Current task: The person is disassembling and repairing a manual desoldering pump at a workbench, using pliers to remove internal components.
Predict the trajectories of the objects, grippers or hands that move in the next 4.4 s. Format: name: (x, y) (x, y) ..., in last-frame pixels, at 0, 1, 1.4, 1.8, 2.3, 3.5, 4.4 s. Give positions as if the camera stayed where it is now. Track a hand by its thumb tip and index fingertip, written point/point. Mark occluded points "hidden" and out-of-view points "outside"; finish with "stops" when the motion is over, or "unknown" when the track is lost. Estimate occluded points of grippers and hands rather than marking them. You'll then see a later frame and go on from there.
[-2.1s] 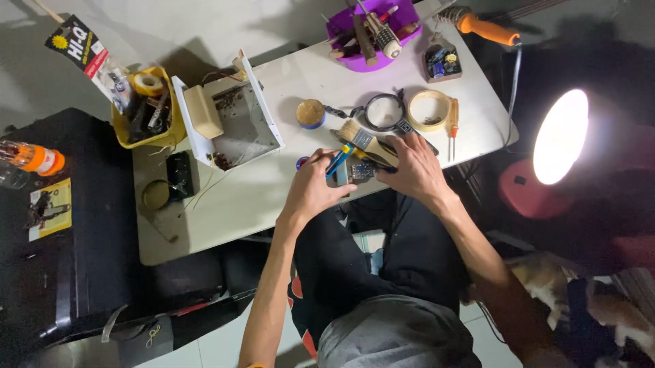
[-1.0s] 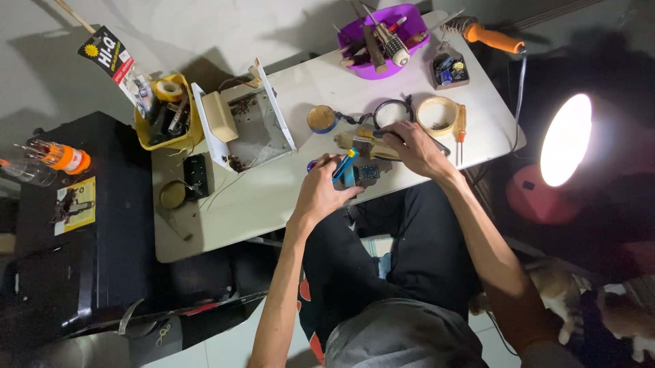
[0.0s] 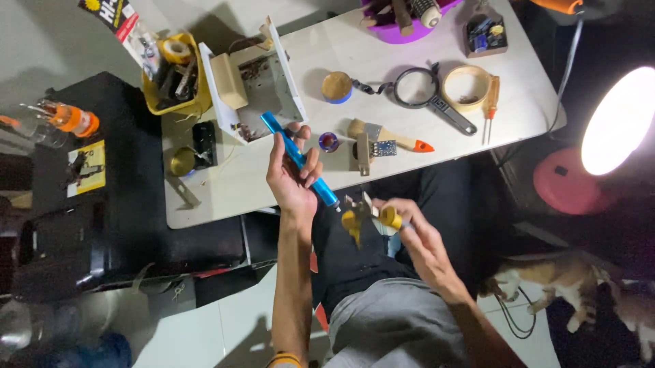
blue desoldering pump: (298, 158) (320, 145) (322, 146) (324, 148) (329, 152) (334, 164) (292, 196)
yellow-handled pliers: (366, 215) (363, 225) (364, 226) (363, 224) (364, 227) (378, 218) (357, 225)
black pump nozzle with white tip: (337, 206) (347, 199) (348, 200) (349, 202) (349, 208) (356, 214) (348, 195)
left hand: (276, 136)/(297, 128) (305, 110)/(328, 110) (304, 111)/(329, 110) (310, 112)/(334, 114) (316, 118)/(341, 127) (330, 126)/(337, 160) (257, 191)/(283, 198)
right hand: (398, 226)/(386, 229) (385, 240)/(360, 231) (386, 241)/(361, 231) (382, 240)/(360, 230) (376, 257)/(369, 252) (369, 254)/(371, 246) (351, 255)/(346, 247)

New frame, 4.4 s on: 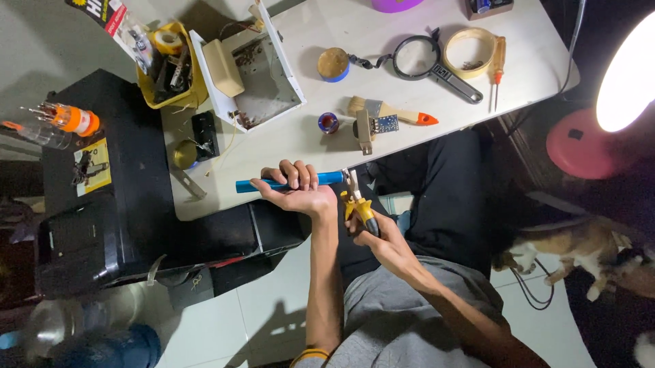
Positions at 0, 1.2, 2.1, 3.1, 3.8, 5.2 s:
blue desoldering pump: (291, 182) (284, 193) (296, 191) (307, 177) (316, 185) (307, 188)
yellow-handled pliers: (358, 206) (350, 207) (347, 217) (344, 234) (346, 238) (373, 200)
black pump nozzle with white tip: (347, 177) (340, 179) (338, 192) (327, 214) (332, 218) (363, 178)
left hand: (254, 179)/(281, 184) (253, 185)/(282, 198) (301, 175)/(299, 200) (315, 177)/(305, 188) (335, 172)/(318, 200) (280, 166)/(302, 194)
right hand: (354, 237)/(348, 229) (356, 248)/(349, 239) (354, 250)/(354, 241) (373, 251)/(368, 250) (374, 250)/(364, 251) (376, 227)/(365, 207)

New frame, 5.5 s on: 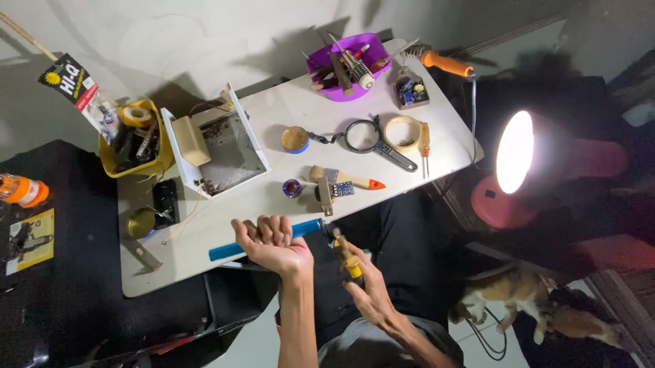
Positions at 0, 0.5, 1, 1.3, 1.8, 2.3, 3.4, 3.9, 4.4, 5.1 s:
blue desoldering pump: (266, 240) (274, 242) (275, 237) (279, 233) (291, 236) (272, 236) (259, 243) (255, 248) (254, 248) (255, 237)
yellow-handled pliers: (347, 258) (379, 162) (367, 162) stops
black pump nozzle with white tip: (327, 225) (328, 237) (328, 236) (333, 246) (327, 281) (319, 262) (310, 267) (308, 261) (305, 271) (304, 262)
left hand: (236, 221)/(262, 245) (252, 219)/(263, 244) (256, 215)/(265, 238) (266, 206)/(270, 235) (292, 209)/(284, 234) (267, 207)/(267, 238) (253, 213)/(253, 245) (241, 220)/(248, 249) (243, 220)/(245, 247) (248, 208)/(249, 237)
right hand: (346, 285)/(341, 273) (372, 173)/(387, 169) (355, 172)/(370, 164) (359, 195)/(363, 181) (323, 274)/(318, 299) (307, 272)/(323, 277) (306, 260)/(299, 279) (305, 254)/(295, 263) (291, 269)/(285, 291) (297, 258)/(293, 276)

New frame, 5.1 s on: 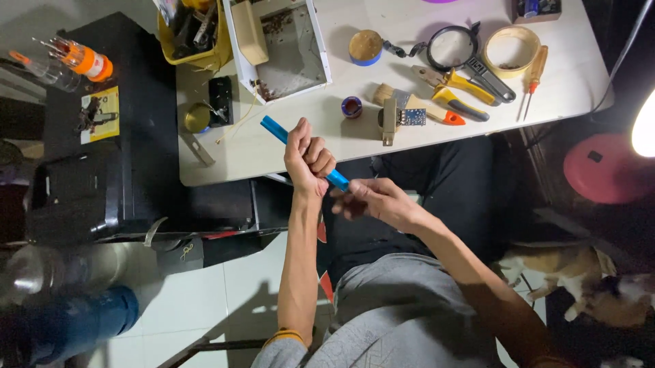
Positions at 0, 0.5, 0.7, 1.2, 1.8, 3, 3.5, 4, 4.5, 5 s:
blue desoldering pump: (306, 153) (314, 152) (315, 152) (315, 155) (310, 155) (252, 191) (271, 212) (281, 209) (293, 200) (309, 196)
black pump nozzle with white tip: (352, 189) (359, 185) (359, 183) (360, 185) (359, 180) (310, 185) (323, 190) (338, 186) (374, 175) (387, 180)
left hand: (303, 121)/(299, 152) (313, 117)/(308, 151) (314, 120)/(312, 152) (313, 120)/(310, 155) (303, 123)/(303, 155) (250, 181)/(260, 184) (290, 207)/(296, 193) (298, 202)/(308, 190) (310, 193)/(321, 186) (328, 189)/(340, 184)
right hand: (347, 184)/(338, 201) (358, 178)/(347, 192) (355, 180)/(344, 183) (356, 182)/(346, 174) (354, 182)/(348, 171) (307, 190)/(302, 181) (320, 194)/(314, 185) (337, 190)/(328, 177) (365, 178)/(359, 170) (399, 178)/(386, 175)

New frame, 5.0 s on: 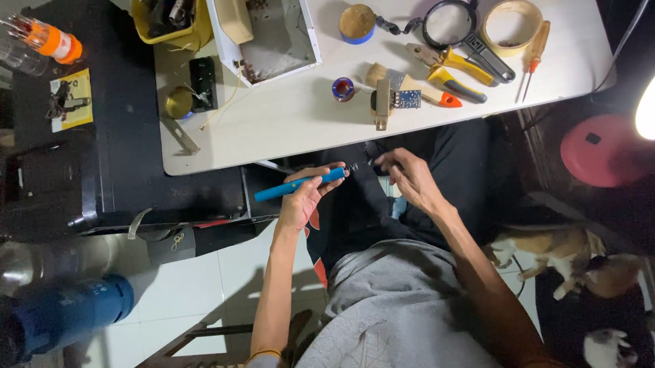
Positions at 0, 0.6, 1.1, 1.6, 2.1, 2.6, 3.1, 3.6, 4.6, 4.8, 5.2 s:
blue desoldering pump: (300, 185) (305, 179) (313, 174) (324, 176) (328, 176) (342, 177) (351, 183) (372, 171) (364, 185) stops
black pump nozzle with white tip: (381, 168) (370, 173) (374, 173) (368, 179) (374, 173) (401, 167) (408, 166) (430, 158) (408, 166) (406, 165) (406, 160)
left hand: (319, 177)/(332, 173) (328, 175)/(335, 160) (333, 173)/(331, 163) (328, 174)/(329, 170) (334, 172)/(335, 167) (369, 181)/(355, 150) (375, 187)/(369, 153) (339, 190)/(354, 167) (352, 187)/(355, 201) (353, 188)/(353, 201) (353, 193)/(365, 195)
right hand: (393, 165)/(380, 162) (357, 174)/(354, 164) (362, 176)/(361, 162) (360, 184)/(360, 173) (376, 170)/(370, 162) (399, 170)/(398, 160) (399, 170)/(395, 158) (424, 163)/(420, 152) (403, 174)/(398, 161) (401, 170)/(394, 156) (400, 169)/(394, 145)

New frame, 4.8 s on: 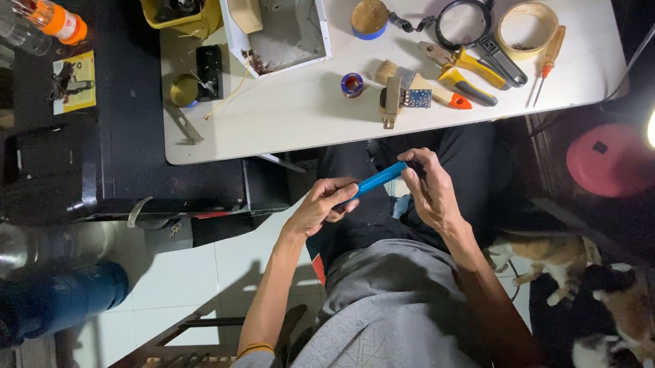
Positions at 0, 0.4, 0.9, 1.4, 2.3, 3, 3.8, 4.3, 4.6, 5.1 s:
blue desoldering pump: (369, 184) (373, 186) (381, 186) (372, 187) (377, 177) (384, 166) (395, 153) (396, 159) (391, 156) (394, 152)
black pump nozzle with white tip: (412, 166) (413, 161) (420, 163) (413, 155) (392, 169) (419, 155) (436, 140) (431, 129) (425, 133) (421, 139)
left hand: (358, 186)/(357, 200) (357, 192)/(369, 194) (366, 189)/(379, 193) (376, 182)/(383, 182) (383, 170)/(387, 192) (407, 136)/(396, 172) (422, 134)/(405, 166) (432, 134)/(408, 168) (422, 142)/(401, 171) (419, 139)/(414, 157)
right hand: (407, 171)/(401, 156) (407, 169)/(401, 145) (404, 169)/(401, 146) (399, 156)/(398, 139) (404, 168)/(384, 146) (413, 155)/(412, 144) (429, 145)/(438, 123) (433, 133)/(430, 118) (435, 127)/(424, 121) (424, 144)/(422, 129)

